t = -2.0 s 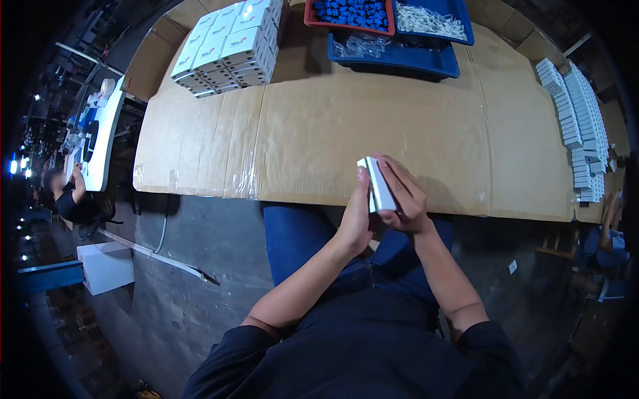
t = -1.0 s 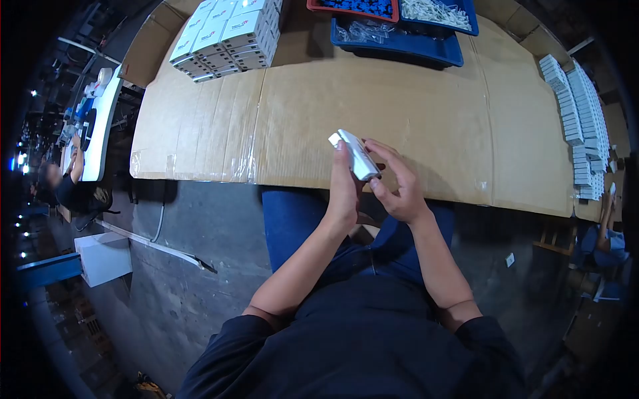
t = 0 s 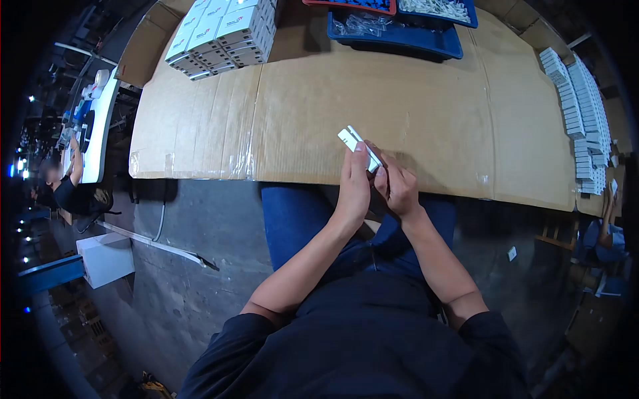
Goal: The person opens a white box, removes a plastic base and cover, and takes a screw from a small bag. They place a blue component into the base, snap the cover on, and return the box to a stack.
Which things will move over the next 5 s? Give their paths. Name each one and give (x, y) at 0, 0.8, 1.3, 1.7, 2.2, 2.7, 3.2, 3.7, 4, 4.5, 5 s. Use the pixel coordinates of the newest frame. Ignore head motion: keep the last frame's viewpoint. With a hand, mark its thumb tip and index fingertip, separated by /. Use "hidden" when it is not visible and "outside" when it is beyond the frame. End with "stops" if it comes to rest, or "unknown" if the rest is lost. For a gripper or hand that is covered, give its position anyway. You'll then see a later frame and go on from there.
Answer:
white plastic box base: (355, 150) (373, 150) (362, 146) (363, 149) (360, 158) (374, 166) (370, 161) (359, 168) (359, 169) (356, 171) (351, 165)
white square plastic cover: (365, 148) (383, 147) (373, 147) (374, 149) (372, 160) (385, 168) (379, 154) (368, 162) stops
left hand: (355, 143)/(374, 155) (383, 180)/(349, 116) (365, 147)/(356, 121) (369, 157)/(357, 122) (363, 170)/(353, 122) (380, 187)/(371, 129) (386, 187)/(355, 126) (369, 182)/(352, 140) (367, 184)/(352, 140) (365, 187)/(350, 142) (337, 147)/(372, 147)
right hand: (378, 169)/(380, 153) (391, 146)/(378, 141) (370, 175)/(378, 136) (375, 177)/(377, 140) (386, 151)/(363, 149) (389, 158)/(358, 165) (379, 158)/(371, 144) (369, 171)/(361, 152) (372, 168)/(355, 180) (370, 170)/(355, 163) (362, 198)/(374, 145)

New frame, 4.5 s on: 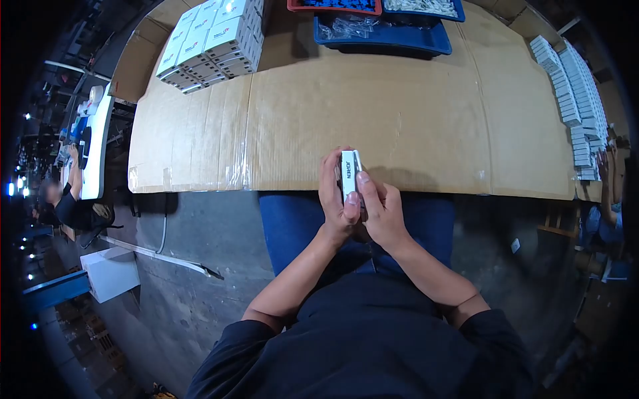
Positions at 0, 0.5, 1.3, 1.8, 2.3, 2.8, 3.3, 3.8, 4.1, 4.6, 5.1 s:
white plastic box base: (348, 177) (344, 171) (375, 160) (346, 157) (345, 158) (338, 158) (366, 162) (345, 157) (343, 158) (351, 170) (355, 167)
white square plastic cover: (359, 168) (360, 167) (386, 160) (359, 157) (355, 158) (350, 156) (374, 158) (355, 159) (353, 159) (362, 171) (365, 164)
left hand: (357, 193)/(341, 148) (328, 153)/(364, 151) (372, 167)/(378, 158) (350, 157)/(351, 140) (348, 157)/(364, 162) (341, 158)/(350, 147) (366, 180)/(345, 133) (343, 159)/(347, 137) (343, 164)/(342, 138) (351, 182)/(346, 138) (366, 188)/(343, 137)
right hand: (362, 175)/(347, 168) (356, 203)/(364, 150) (408, 174)/(379, 141) (368, 186)/(366, 152) (370, 176)/(365, 155) (364, 178)/(356, 156) (373, 165)/(370, 146) (354, 185)/(356, 152) (356, 185)/(355, 151) (374, 157)/(346, 167) (379, 153)/(360, 156)

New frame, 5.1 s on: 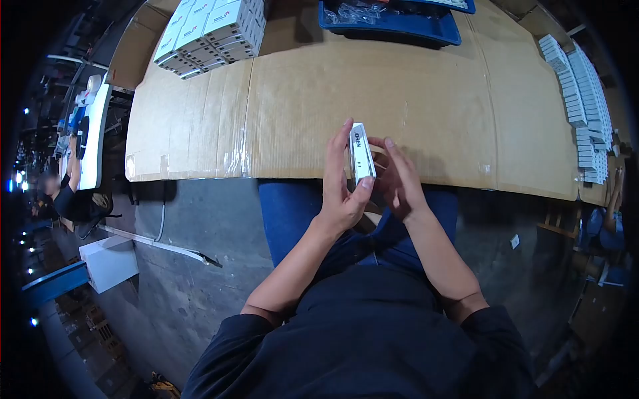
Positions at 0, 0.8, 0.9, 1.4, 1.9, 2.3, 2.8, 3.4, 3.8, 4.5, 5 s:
white plastic box base: (360, 156) (355, 165) (355, 166) (346, 167) (352, 164) (358, 166) (374, 166) (344, 126) (345, 114) (347, 100) (347, 100)
white square plastic cover: (370, 153) (365, 160) (367, 160) (357, 160) (371, 162) (375, 166) (415, 146) (403, 145) (411, 124) (414, 107) (414, 107)
left hand: (372, 178)/(348, 124) (359, 178)/(349, 138) (359, 178)/(350, 139) (351, 187)/(337, 138) (340, 147)/(375, 143) (346, 152)/(384, 155) (342, 149)/(387, 151) (334, 146)/(326, 115) (363, 163)/(356, 129) (372, 148)/(355, 111) (371, 154)/(347, 111)
right hand: (386, 142)/(365, 145) (364, 169)/(355, 152) (368, 166)/(354, 165) (360, 168)/(348, 164) (362, 200)/(370, 142) (362, 201)/(365, 151) (431, 176)/(409, 129) (407, 160)/(411, 142) (411, 141)/(415, 125) (417, 117)/(420, 107) (382, 18)/(387, 17)

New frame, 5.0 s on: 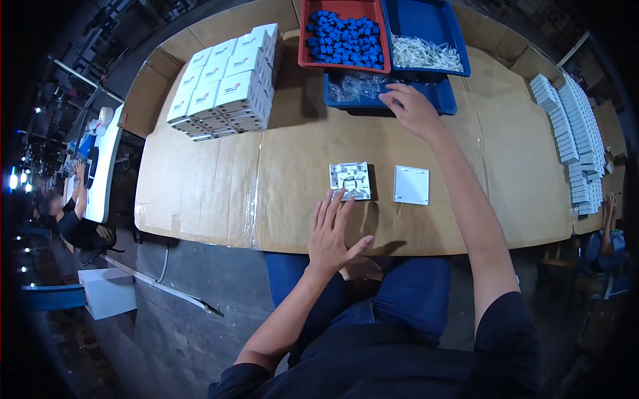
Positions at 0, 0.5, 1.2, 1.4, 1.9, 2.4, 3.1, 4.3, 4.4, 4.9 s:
small clear plastic bag: hidden (363, 89) (399, 227) (397, 230) (392, 238) (374, 235) (378, 231) (380, 222) (381, 221) (374, 233)
left hand: (371, 236)/(350, 197) (370, 235)/(350, 202) (389, 224)/(387, 220) (386, 224)/(390, 228) (383, 230)/(387, 228) (354, 225)/(357, 221) (366, 233)/(357, 225) (383, 243)/(378, 239) (381, 240)/(376, 237) (364, 229)/(371, 225)
right hand: (384, 98)/(388, 94) (367, 93)/(374, 94) (408, 234)/(407, 218) (409, 234)/(410, 219) (400, 243)/(399, 228) (402, 231)/(400, 223) (388, 238)/(386, 239) (391, 229)/(391, 223) (391, 230)/(391, 224) (386, 236)/(384, 223)

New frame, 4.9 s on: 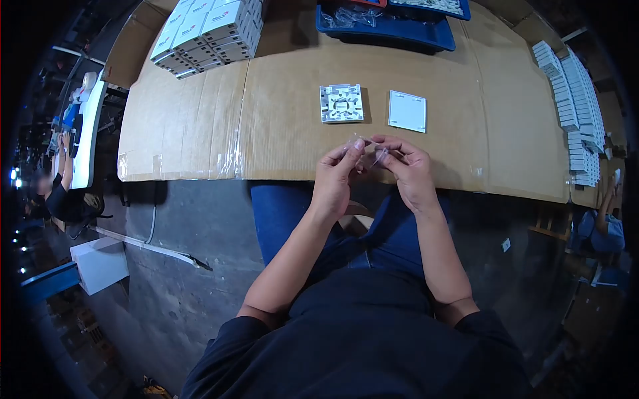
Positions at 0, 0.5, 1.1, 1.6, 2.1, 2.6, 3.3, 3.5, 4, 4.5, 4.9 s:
small clear plastic bag: (368, 152) (376, 161) (377, 178) (373, 188) (366, 155) (364, 149) (366, 147) (366, 148) (362, 153) (367, 162) (364, 161)
small metal screw: hidden hidden hidden hidden hidden hidden outside outside (406, 78) hidden hidden
left hand: (358, 144)/(365, 142) (370, 178)/(377, 145) (377, 171)/(383, 169) (375, 165)/(386, 185) (359, 128)/(389, 149) (357, 124)/(387, 144) (359, 124)/(389, 145) (360, 123)/(390, 145) (354, 127)/(385, 146) (362, 136)/(382, 149) (358, 137)/(379, 145)
right hand: (382, 155)/(380, 142) (378, 160)/(376, 150) (394, 153)/(378, 155) (390, 153)/(366, 156) (425, 80)/(420, 81) outside outside outside (414, 74)/(410, 72) (377, 148)/(373, 148) (364, 141)/(359, 150)

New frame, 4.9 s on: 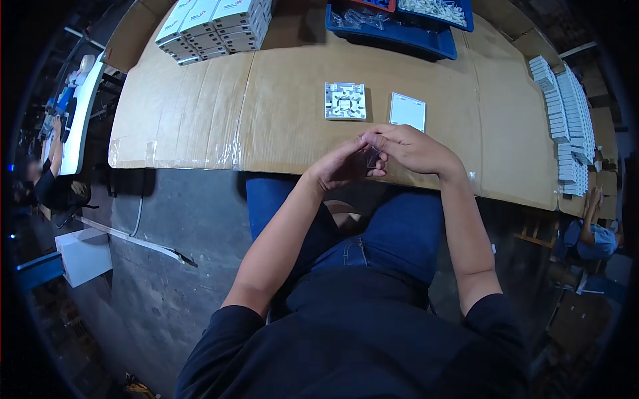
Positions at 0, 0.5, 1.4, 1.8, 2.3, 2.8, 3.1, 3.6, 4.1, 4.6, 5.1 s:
small clear plastic bag: (367, 158) (366, 155) (372, 145) (374, 143) (375, 143) (374, 143) (373, 143) (374, 142) (373, 145) stops
small white wall plug: hidden hidden hidden hidden hidden outside outside (404, 123) (387, 131) (378, 136) (378, 135)
left hand: (363, 134)/(382, 143) (363, 135)/(383, 143) (364, 124)/(395, 141) (367, 121)/(396, 138) (367, 122)/(396, 140) (365, 122)/(395, 139) (365, 120)/(393, 138) (363, 120)/(394, 137) (364, 124)/(388, 142) stops
right hand: (370, 137)/(363, 146) (364, 143)/(356, 145) (423, 55)/(419, 54) (434, 9)/(433, 6) (431, 9)/(430, 9) outside outside (406, 124)/(404, 118) (394, 130)/(392, 126) (387, 134)/(384, 129) (387, 132)/(384, 129)

